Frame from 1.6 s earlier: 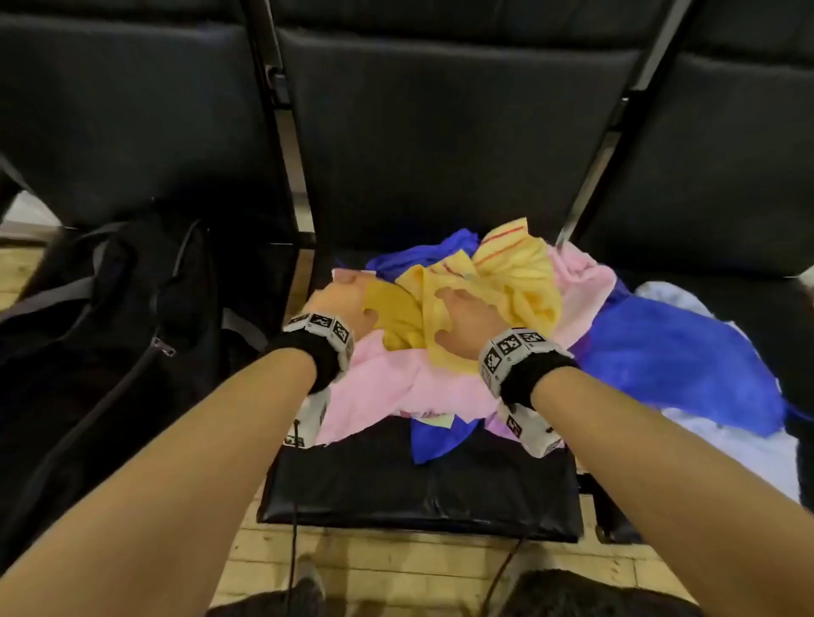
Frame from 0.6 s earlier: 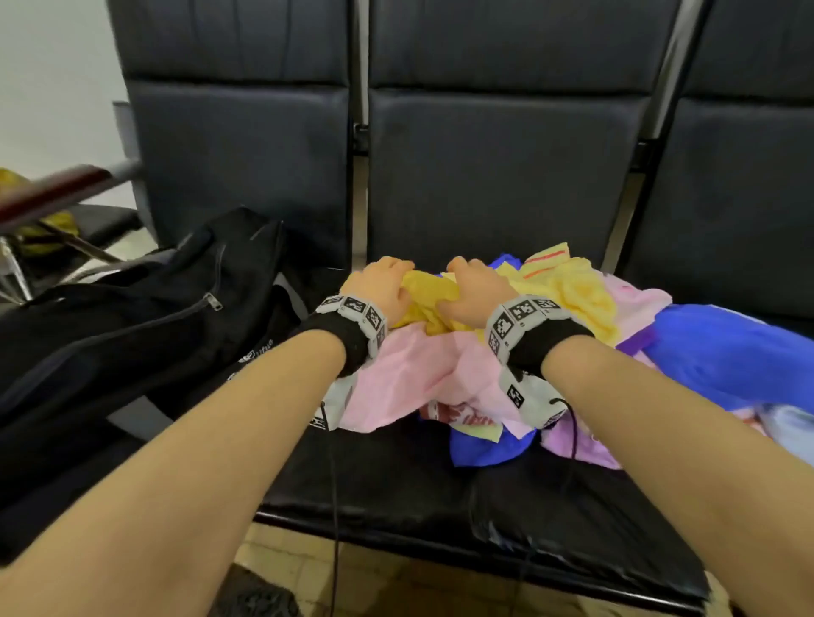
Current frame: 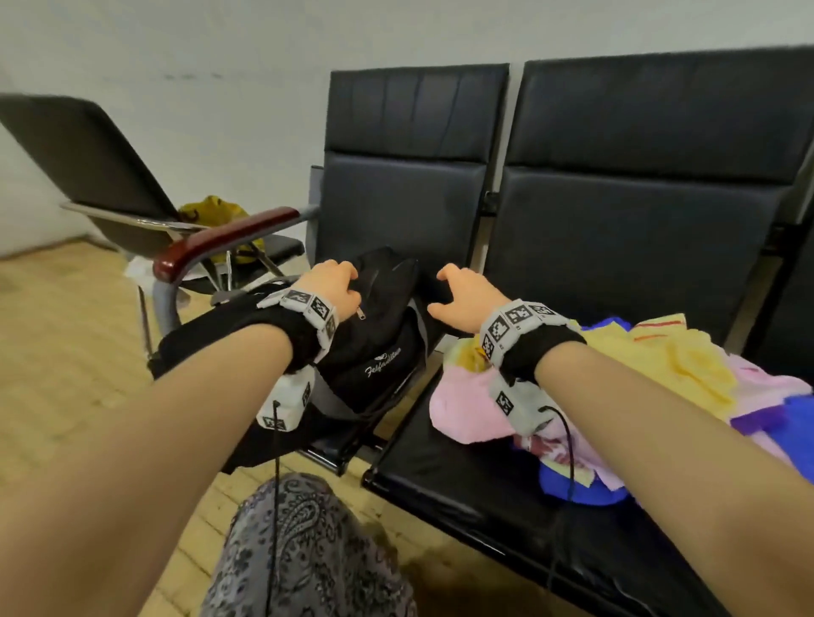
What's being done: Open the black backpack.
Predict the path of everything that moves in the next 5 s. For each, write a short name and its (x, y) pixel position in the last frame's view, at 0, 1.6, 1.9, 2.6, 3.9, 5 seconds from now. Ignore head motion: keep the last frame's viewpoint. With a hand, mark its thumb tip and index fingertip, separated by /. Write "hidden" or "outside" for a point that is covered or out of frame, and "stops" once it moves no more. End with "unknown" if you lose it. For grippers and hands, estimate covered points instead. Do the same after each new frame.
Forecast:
black backpack: (350, 356) (330, 342) (275, 338) (234, 357) (261, 365) (286, 365)
right hand: (428, 305)/(438, 275) (394, 269)/(395, 275) (379, 279)/(382, 279) (275, 304)/(279, 309) (354, 344)/(362, 349) (423, 368)/(422, 362)

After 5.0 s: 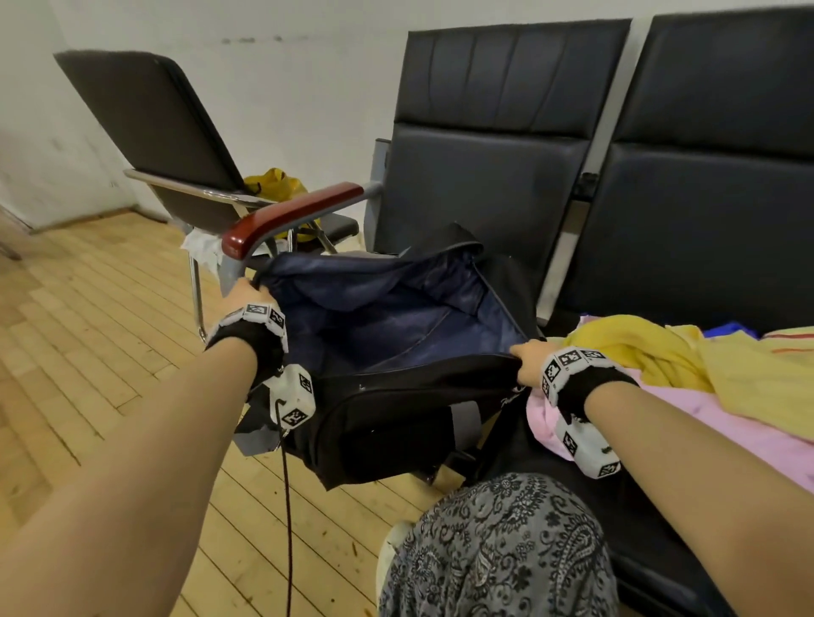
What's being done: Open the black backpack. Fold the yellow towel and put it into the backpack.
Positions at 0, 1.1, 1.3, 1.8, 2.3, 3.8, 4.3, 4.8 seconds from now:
black backpack: (388, 363) (407, 365) (402, 366) (396, 363) (433, 388) (421, 307) stops
yellow towel with red and orange stripes: (763, 375) (763, 375) (763, 375) (763, 375) (763, 375) outside (795, 352) outside
left hand: (258, 287)/(246, 290) (394, 306)/(388, 287) (355, 271)/(345, 258) unknown
right hand: (523, 372)/(518, 364) (506, 360)/(495, 347) (511, 372)/(504, 357) (530, 379)/(517, 362) (670, 395)/(649, 352) outside outside outside

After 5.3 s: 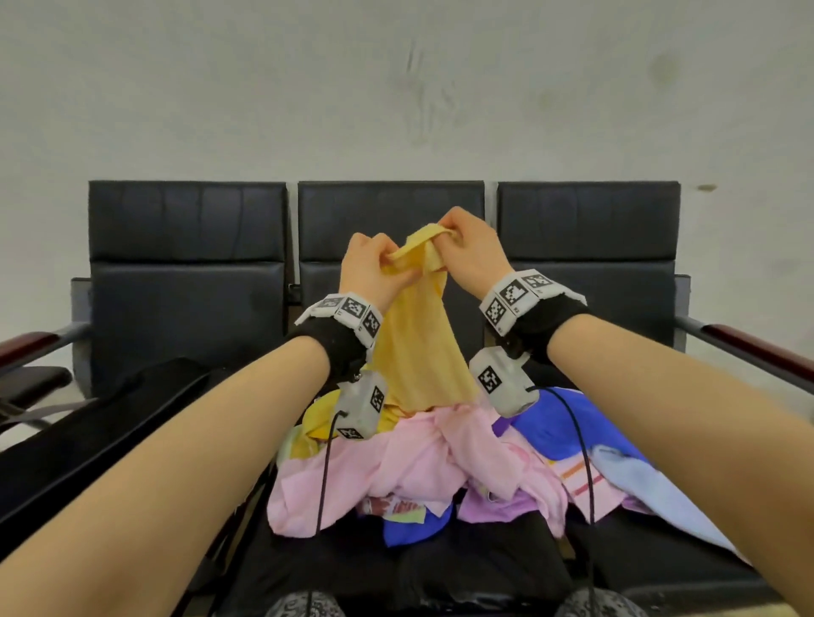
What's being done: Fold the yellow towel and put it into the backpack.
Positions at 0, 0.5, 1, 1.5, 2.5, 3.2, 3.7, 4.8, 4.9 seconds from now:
yellow towel with red and orange stripes: (417, 337) (410, 337) (363, 349) (409, 382) (383, 355) (419, 457) (415, 458) (405, 460) (404, 461)
left hand: (413, 264)/(401, 264) (363, 247)/(376, 238) (259, 235)/(266, 229) (359, 320)/(368, 319) (257, 211)/(251, 204) (357, 357)/(353, 377) (400, 374)/(396, 373) (405, 386)/(402, 389) (407, 389)/(402, 392)
right hand: (443, 229)/(439, 238) (415, 335)/(425, 334) (442, 291)/(449, 312) (409, 277)/(424, 300) (466, 348)/(479, 348) (465, 383)/(484, 397) (438, 396)/(435, 383) (408, 398)/(405, 379) (407, 404)/(401, 386)

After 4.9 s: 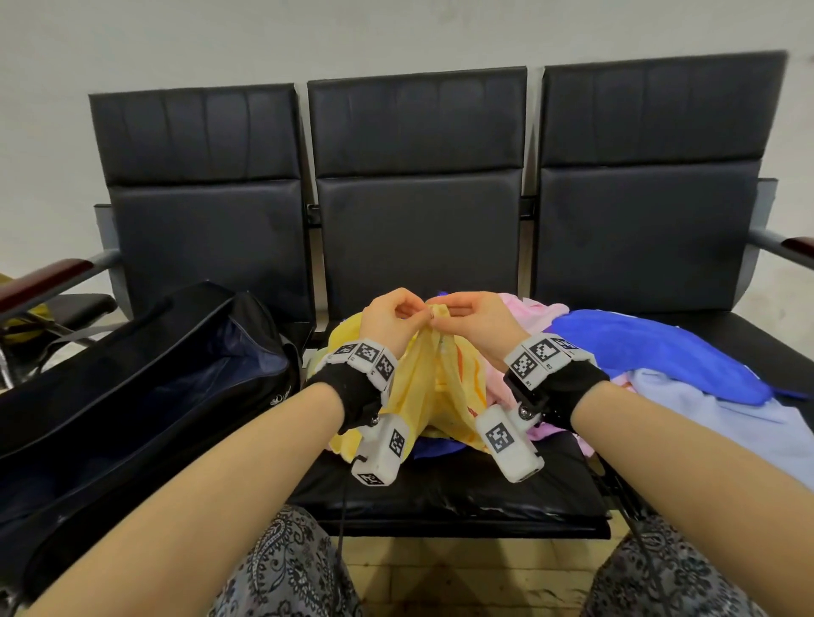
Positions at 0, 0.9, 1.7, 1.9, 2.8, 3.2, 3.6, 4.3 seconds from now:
yellow towel with red and orange stripes: (430, 382) (441, 335) (413, 317) (394, 319) (428, 310) (433, 373) (435, 402) (396, 392)
left hand: (431, 308)/(426, 310) (414, 334)/(378, 342) (294, 203)/(286, 204) (286, 185)/(277, 160) (288, 202)/(281, 221) (363, 327)/(332, 324) (441, 320)/(417, 326) (299, 318)/(300, 334)
right hand: (432, 322)/(425, 304) (501, 163)/(488, 156) (542, 212)/(525, 215) (547, 206)/(536, 205) (564, 162)/(558, 146) (472, 227)/(476, 233) (425, 311)/(438, 319) (486, 380)/(486, 362)

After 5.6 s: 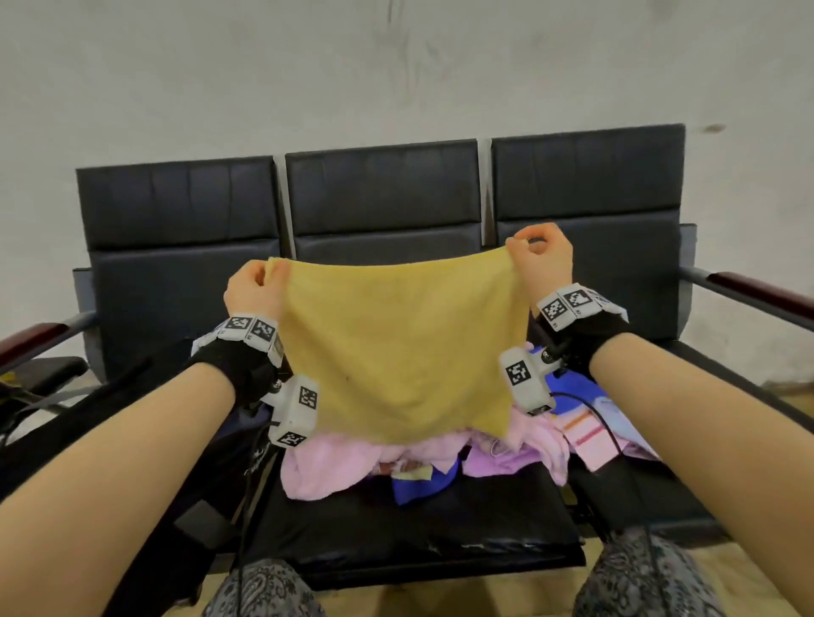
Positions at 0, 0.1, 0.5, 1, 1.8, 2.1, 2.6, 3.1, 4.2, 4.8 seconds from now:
yellow towel with red and orange stripes: (404, 346) (411, 347) (410, 455) (426, 493) (423, 485) (425, 445) (402, 339) (390, 397) (459, 415) (404, 356)
left hand: (276, 261)/(281, 280) (285, 253)/(290, 258) (301, 328)/(301, 341) (411, 347)/(397, 361) (404, 364)/(409, 346) (407, 344)/(415, 321) (351, 264)/(349, 261) (379, 265)/(382, 265) (463, 303)/(436, 303) (367, 248)/(361, 256)
right hand: (513, 239)/(518, 238) (519, 238)/(528, 234) (513, 335)/(501, 331) (435, 374)/(437, 380) (419, 358)/(418, 356) (419, 319)/(409, 315) (467, 251)/(461, 249) (466, 299)/(455, 302) (448, 287)/(459, 287) (473, 409)/(474, 402)

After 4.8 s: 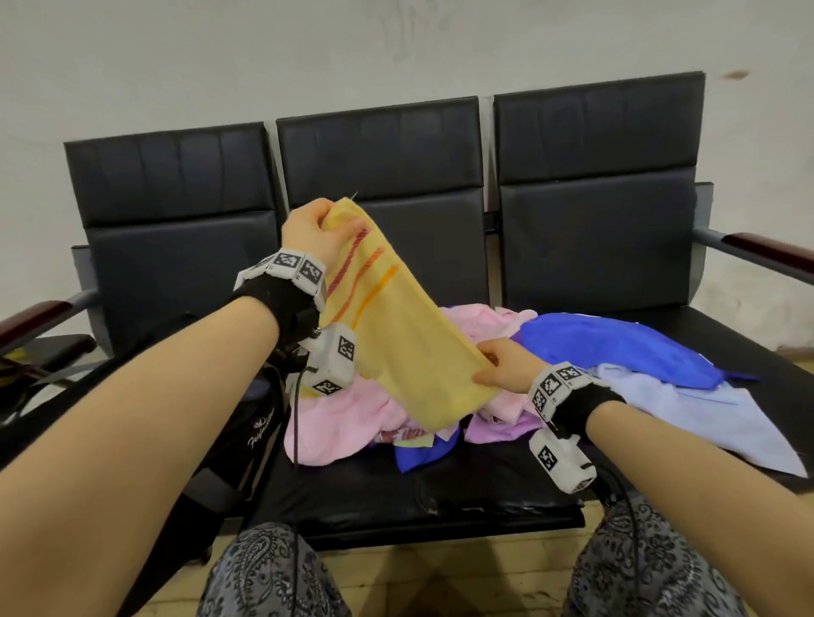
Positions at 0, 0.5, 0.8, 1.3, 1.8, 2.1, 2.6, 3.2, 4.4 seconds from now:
yellow towel with red and orange stripes: (401, 324) (387, 339) (386, 316) (432, 362) (398, 368) (412, 377) (414, 376) (429, 369) (448, 420)
left hand: (358, 212)/(352, 220) (272, 274)/(275, 277) (253, 270)/(251, 261) (381, 283)/(390, 273) (296, 317)/(296, 338) (369, 297)/(367, 314) (401, 285)/(410, 310) (398, 355)/(377, 328) (422, 402)/(398, 402)
right hand: (472, 377)/(473, 370) (496, 311)/(494, 317) (498, 264)/(496, 262) (425, 275)/(419, 271) (488, 304)/(496, 315) (444, 299)/(446, 314) (416, 293)/(419, 310) (446, 300)/(434, 295) (473, 370)/(481, 378)

